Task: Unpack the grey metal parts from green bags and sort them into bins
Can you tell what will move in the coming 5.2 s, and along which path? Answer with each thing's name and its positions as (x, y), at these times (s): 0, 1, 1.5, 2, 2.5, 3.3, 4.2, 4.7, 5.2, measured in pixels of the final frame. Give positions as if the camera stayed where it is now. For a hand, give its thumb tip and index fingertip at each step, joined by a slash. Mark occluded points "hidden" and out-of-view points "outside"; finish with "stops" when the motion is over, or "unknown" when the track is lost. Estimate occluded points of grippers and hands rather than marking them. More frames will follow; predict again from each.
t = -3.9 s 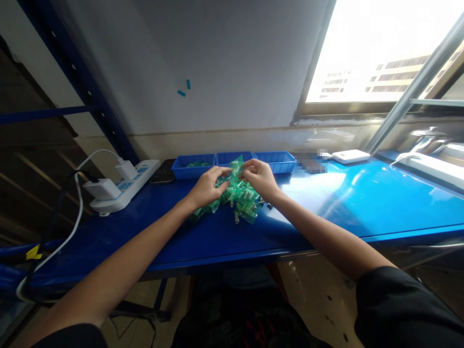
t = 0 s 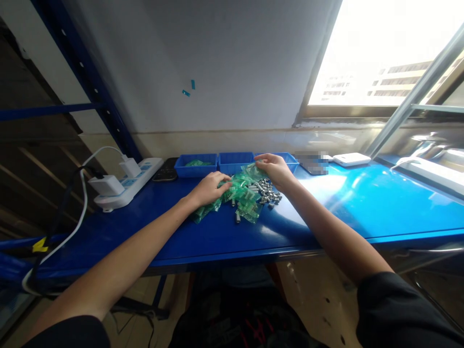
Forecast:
green plastic bag: (251, 173) (237, 174) (236, 178) (235, 165) (240, 173) (231, 167) (231, 168) (229, 172) (233, 172)
left hand: (233, 183)/(232, 182) (228, 172)/(229, 171) (233, 175)/(233, 174) (229, 172)/(226, 167) (229, 179)/(229, 170) (227, 167)/(224, 169) (228, 171)/(227, 171) (223, 161)/(230, 177) (231, 173)/(233, 170)
right hand: (254, 163)/(253, 160) (245, 168)/(244, 170) (247, 173)/(243, 169) (241, 175)/(240, 158) (237, 176)/(238, 170) (244, 174)/(239, 170) (236, 178)/(233, 175) (240, 175)/(231, 174) (239, 164)/(236, 179)

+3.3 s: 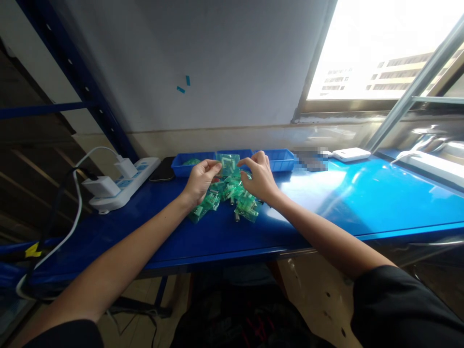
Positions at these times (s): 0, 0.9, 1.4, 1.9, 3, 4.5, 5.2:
green plastic bag: (228, 165) (229, 166) (226, 170) (230, 170) (233, 175) (199, 153) (195, 162)
left hand: (225, 166)/(221, 167) (226, 169)/(224, 170) (220, 160)/(228, 175) (229, 171)/(230, 169) (231, 179)/(237, 170) (206, 154)/(202, 150) (213, 199)/(214, 190)
right hand: (242, 172)/(236, 168) (234, 176)/(231, 174) (238, 173)/(229, 172) (237, 162)/(234, 178) (237, 164)/(235, 175) (245, 180)/(241, 172) (237, 181)/(235, 174)

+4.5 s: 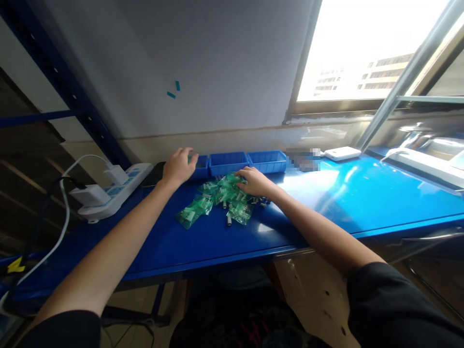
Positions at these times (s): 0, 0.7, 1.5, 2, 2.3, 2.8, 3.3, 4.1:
green plastic bag: (191, 158) (186, 166) stops
green plastic bag: (239, 212) (239, 212) (236, 210) (231, 176) (223, 181) (222, 186) (225, 183) (217, 183)
left hand: (198, 158)/(195, 154) (206, 203)/(207, 193) (213, 187)/(212, 185) (225, 181)/(226, 180) (222, 178)/(221, 183) (223, 181)/(219, 182) (226, 188)/(223, 186) (212, 169)/(215, 186)
right hand: (239, 183)/(234, 174) (230, 184)/(228, 177) (237, 222)/(230, 211) (237, 168)/(234, 167) (227, 183)/(224, 175) (223, 178)/(230, 183) (226, 174)/(231, 181) (225, 180)/(218, 179)

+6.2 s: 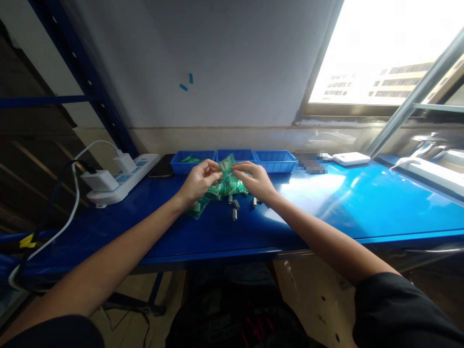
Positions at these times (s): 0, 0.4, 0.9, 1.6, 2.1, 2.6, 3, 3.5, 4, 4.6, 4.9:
green plastic bag: (227, 167) (230, 175) (210, 149) (192, 160) stops
green plastic bag: hidden hidden (231, 183) (229, 183) (229, 179) (233, 169) (225, 167) (229, 172) (231, 171) (223, 176) (222, 173)
left hand: (224, 175)/(221, 174) (227, 174)/(226, 179) (207, 150)/(206, 159) (220, 184)/(217, 182) (228, 176)/(224, 173) (217, 158)/(215, 172) (227, 168)/(223, 167) (216, 172)/(227, 170) (224, 167)/(227, 170) (223, 164)/(222, 177) (223, 167)/(221, 166)
right hand: (235, 170)/(228, 171) (234, 173)/(226, 171) (241, 173)/(231, 162) (238, 175)/(235, 174) (233, 172)/(233, 176) (241, 162)/(243, 167) (231, 173)/(232, 177) (233, 170)/(236, 177) (236, 169)/(238, 176) (234, 174)/(225, 170) (231, 176)/(229, 175)

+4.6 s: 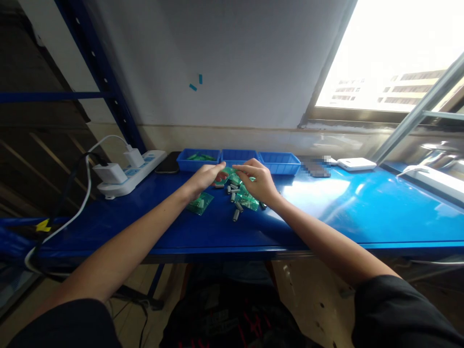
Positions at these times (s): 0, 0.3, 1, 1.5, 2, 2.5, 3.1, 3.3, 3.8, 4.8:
green plastic bag: (229, 173) (228, 170) (230, 174) (193, 136) (199, 156) stops
green plastic bag: (220, 180) (220, 180) (220, 180) (220, 180) (220, 180) (229, 178) (232, 170) (234, 171) (238, 170) (238, 172)
left hand: (228, 162)/(226, 175) (228, 165)/(226, 164) (228, 163)/(227, 175) (196, 142)/(194, 141) (203, 161)/(200, 161) (225, 184)/(223, 183) (225, 159)/(222, 161) (228, 163)/(225, 163) (232, 169)/(231, 167) (235, 173)/(241, 174)
right hand: (239, 173)/(230, 169) (235, 175)/(233, 173) (240, 176)/(228, 169) (236, 181)/(233, 172) (242, 182)/(241, 174) (242, 183)/(240, 176) (237, 173)/(238, 171) (240, 171)/(242, 176) (245, 167)/(246, 170) (248, 174)/(247, 170)

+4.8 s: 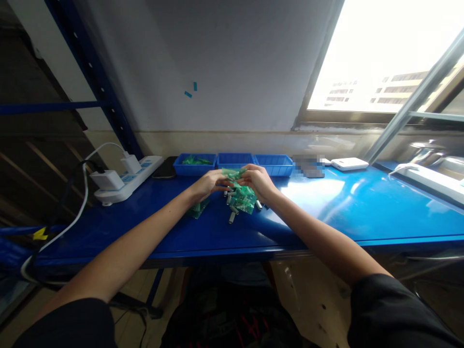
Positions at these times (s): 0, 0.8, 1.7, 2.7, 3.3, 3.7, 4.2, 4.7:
left hand: (230, 176)/(236, 177) (227, 174)/(232, 176) (233, 179)/(237, 180) (231, 176)/(235, 179) (232, 177)/(235, 179) (229, 168)/(230, 175) (227, 165)/(223, 167) (243, 193)/(233, 193)
right hand: (243, 176)/(241, 173) (239, 176)/(239, 170) (247, 178)/(241, 173) (244, 173)/(242, 168) (246, 175)/(243, 172) (241, 174)/(241, 171) (240, 178)/(234, 172) (231, 175)/(235, 184)

